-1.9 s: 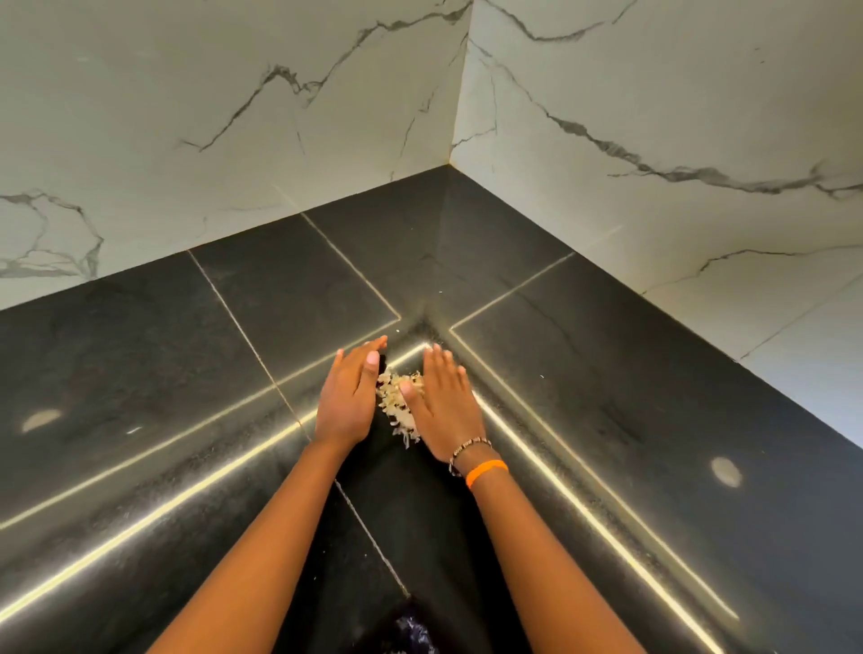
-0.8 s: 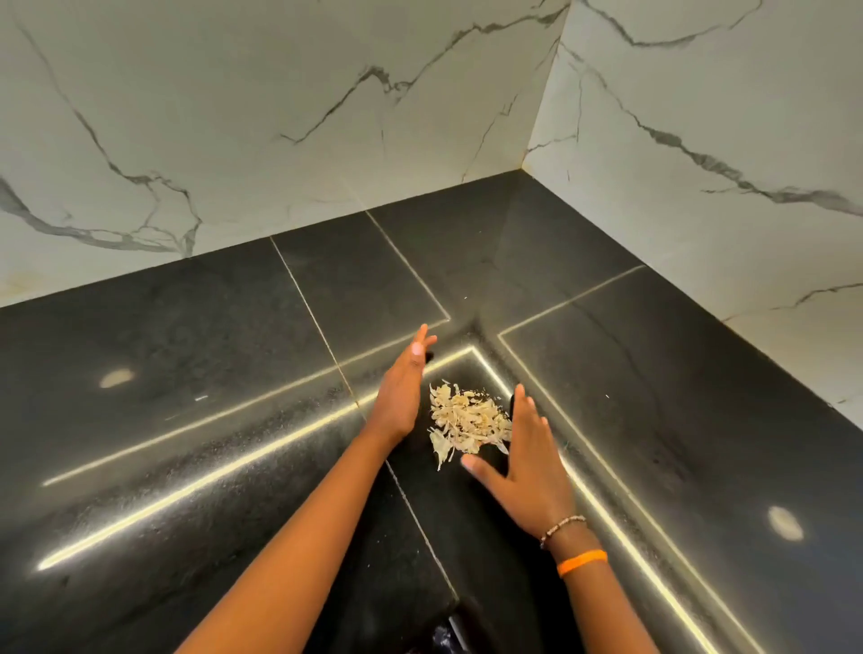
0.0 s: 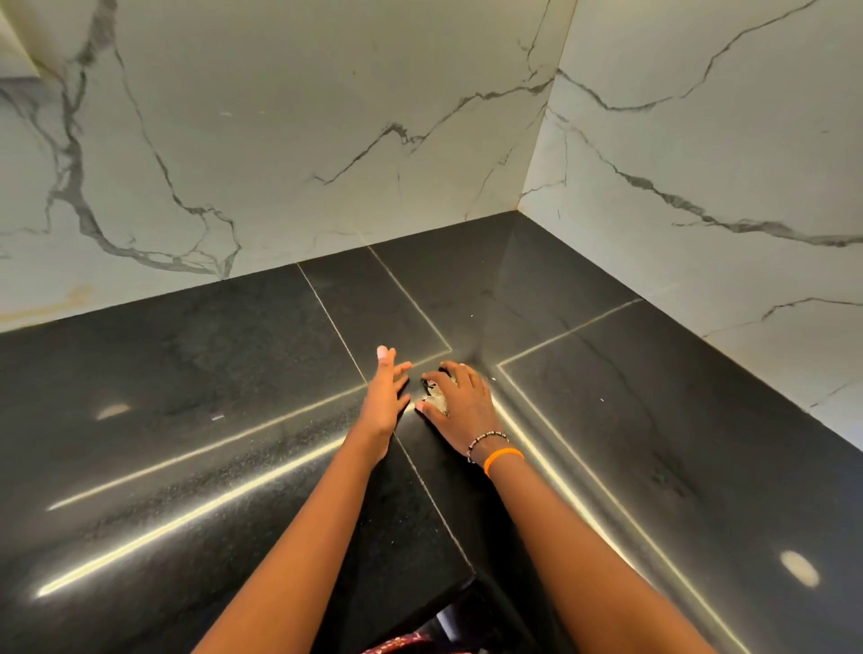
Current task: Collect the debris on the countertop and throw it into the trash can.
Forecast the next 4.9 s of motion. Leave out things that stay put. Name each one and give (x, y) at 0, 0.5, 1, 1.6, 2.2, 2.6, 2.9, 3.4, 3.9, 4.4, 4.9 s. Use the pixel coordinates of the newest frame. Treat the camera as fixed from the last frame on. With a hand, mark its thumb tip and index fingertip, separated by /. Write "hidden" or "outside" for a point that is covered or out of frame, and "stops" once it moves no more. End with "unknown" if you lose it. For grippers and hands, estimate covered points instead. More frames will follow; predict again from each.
pale peel scraps: (434, 396) (463, 405) (467, 373) (450, 389) (404, 386) (402, 383) (387, 382) (395, 380) (414, 393) (491, 463) (460, 650)
small clump of pale peel scraps: hidden hidden hidden hidden (452, 386) (456, 397) (448, 390) (459, 394) (469, 399) (543, 435) (503, 575)
left hand: (383, 348)/(393, 348) (399, 346)/(422, 350) (427, 362)/(464, 355) (431, 366)/(464, 350) (391, 367)/(417, 348) (391, 367)/(416, 347) (379, 367)/(402, 346) (384, 368)/(406, 347) (402, 373)/(426, 353) (467, 423)/(494, 401) (423, 549)/(455, 522)
right hand: (419, 401)/(427, 373) (460, 373)/(455, 376) (461, 352)/(451, 346) (471, 335)/(447, 351) (441, 388)/(462, 359) (433, 407)/(484, 363) (465, 345)/(482, 328) (427, 383)/(434, 381) (465, 353)/(476, 378) (536, 393)/(546, 419) (497, 512)/(504, 559)

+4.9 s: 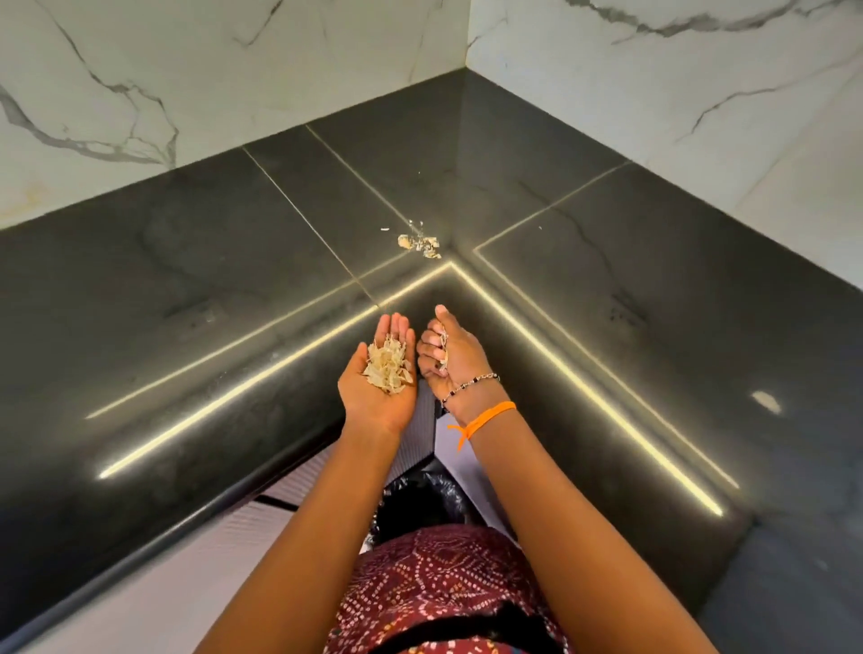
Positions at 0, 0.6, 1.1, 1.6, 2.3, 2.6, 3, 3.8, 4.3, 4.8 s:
pale peel scraps: (388, 365) (363, 548) (399, 541) (416, 538) (416, 538) (416, 538) hidden hidden hidden hidden
small clump of pale peel scraps: (442, 351) (446, 536) (439, 537) hidden hidden hidden hidden hidden hidden hidden
left hand: (375, 340)/(397, 314) (366, 511)/(390, 488) unknown
right hand: (434, 306)/(437, 332) (440, 492)/(441, 520) (439, 517)/(434, 524) (437, 532)/(435, 533) (400, 423)/(398, 459) (423, 324)/(417, 321) (501, 249)/(538, 223) (399, 208)/(426, 195) (404, 194)/(403, 172) (408, 195)/(413, 176)

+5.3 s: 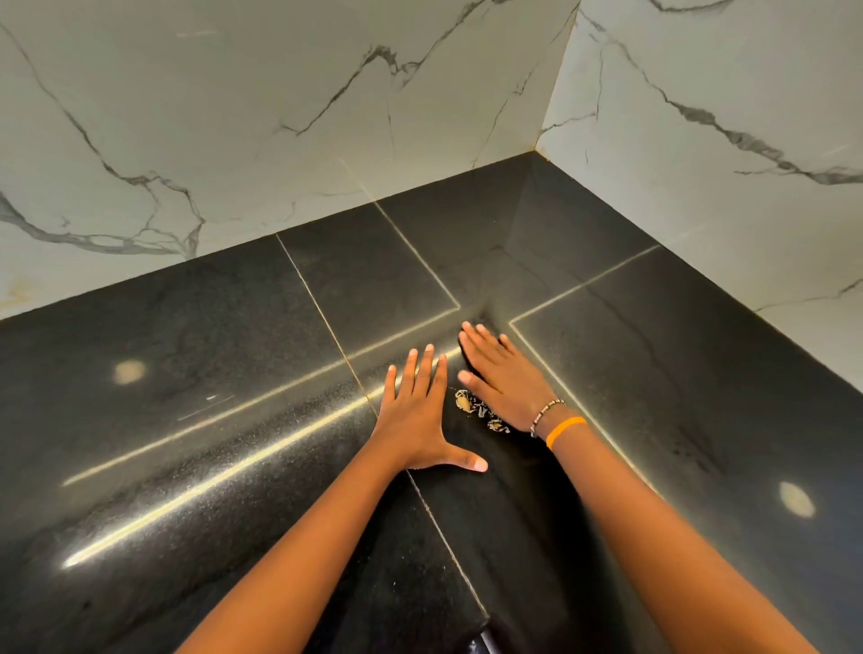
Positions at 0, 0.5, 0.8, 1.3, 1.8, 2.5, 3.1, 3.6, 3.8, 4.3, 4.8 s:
fine pale crumbs: (480, 410) (481, 409) (479, 406) (475, 401) (483, 398) (475, 390) (482, 409) (428, 435) (378, 420) (349, 426) (378, 431)
left hand: (487, 465)/(443, 350) (486, 426)/(446, 360) (488, 398)/(475, 372) (406, 353)/(457, 364) (395, 355)/(449, 366) (392, 363)/(446, 375) (403, 385)/(456, 380) (409, 385)/(465, 383) (375, 371)/(410, 360) (348, 377)/(381, 364) (380, 384)/(413, 373)
right hand: (457, 371)/(461, 331) (494, 463)/(542, 404) (454, 438)/(495, 378) (446, 441)/(448, 378) (452, 413)/(517, 377) (480, 426)/(474, 405) (502, 405)/(494, 400) (437, 410)/(422, 410) (471, 393)/(446, 395) (390, 495)/(405, 417) (474, 440)/(536, 391)

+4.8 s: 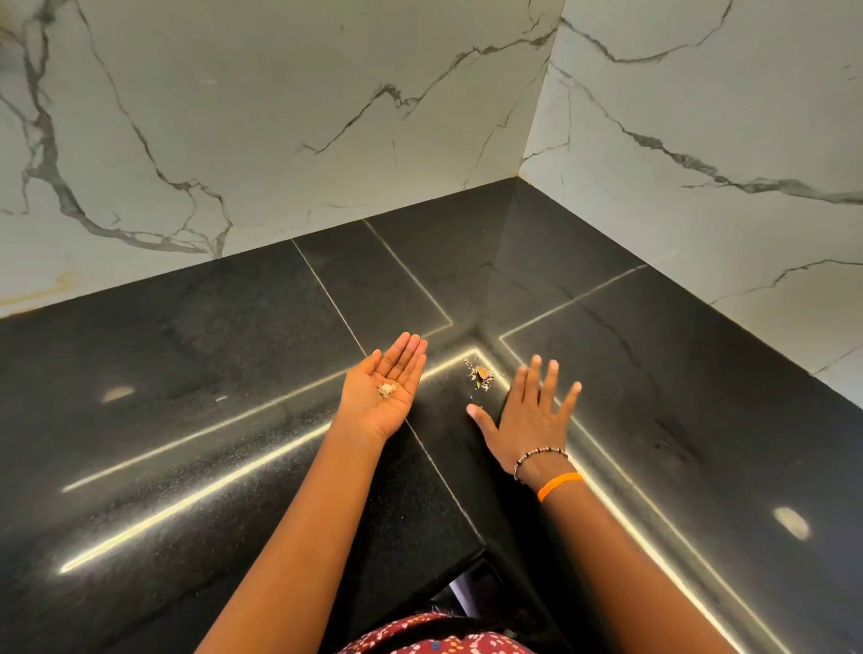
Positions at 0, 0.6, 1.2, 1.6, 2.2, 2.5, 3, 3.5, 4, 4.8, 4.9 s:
fine pale crumbs: (387, 390) (401, 394) (407, 399) (418, 394) (401, 392) (400, 391) (387, 387) (390, 389) (385, 390) (394, 392) (395, 393)
left hand: (389, 350)/(418, 338) (405, 357)/(434, 345) (409, 363)/(442, 352) (415, 363)/(444, 354) (400, 360)/(431, 346) (398, 358)/(429, 344) (386, 354)/(414, 338) (389, 355)/(417, 341) (384, 356)/(412, 341) (392, 360)/(422, 345) (394, 360)/(425, 345)
right hand: (470, 402)/(523, 362) (481, 383)/(469, 336) (480, 360)/(470, 354) (432, 361)/(412, 369) (485, 449)/(532, 412) (438, 381)/(493, 350) (420, 475)/(415, 411) (458, 390)/(508, 351) (462, 352)/(485, 323) (464, 362)/(453, 361) (464, 369)/(453, 364)

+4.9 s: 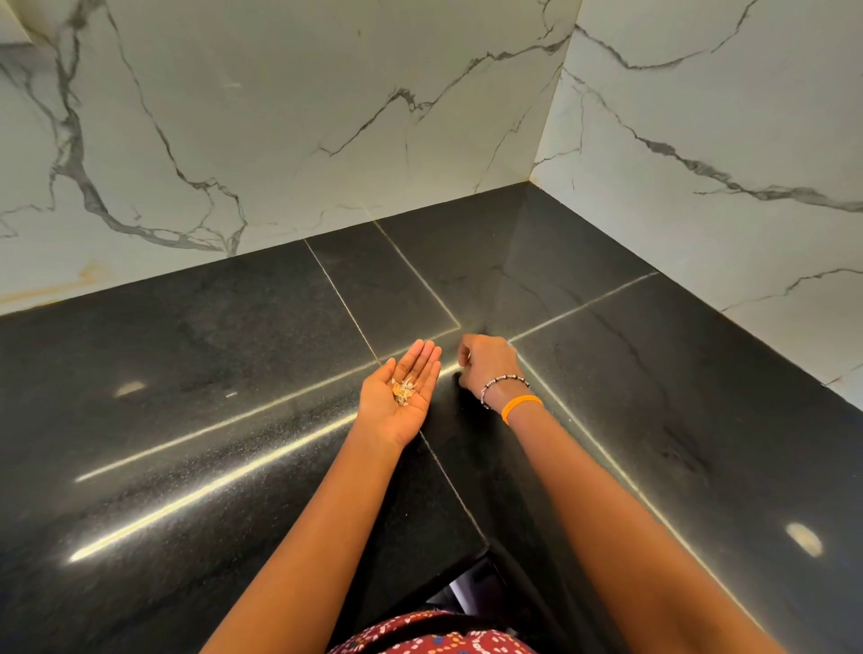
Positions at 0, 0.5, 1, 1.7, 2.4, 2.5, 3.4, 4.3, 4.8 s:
fine pale crumbs: (402, 391) (414, 390) (402, 389) (380, 384) (383, 386) (383, 387) (421, 503) outside hidden
left hand: (402, 359)/(433, 345) (409, 360)/(439, 347) (399, 358)/(428, 343) (377, 353)/(403, 334) (379, 353)/(405, 336) (382, 354)/(408, 337) (416, 461)/(444, 458) outside outside
right hand: (471, 370)/(460, 365) (427, 370)/(416, 367) (471, 364)/(463, 348) (478, 360)/(478, 325) (457, 364)/(449, 363) (455, 367)/(446, 369) (461, 481)/(440, 500) outside outside

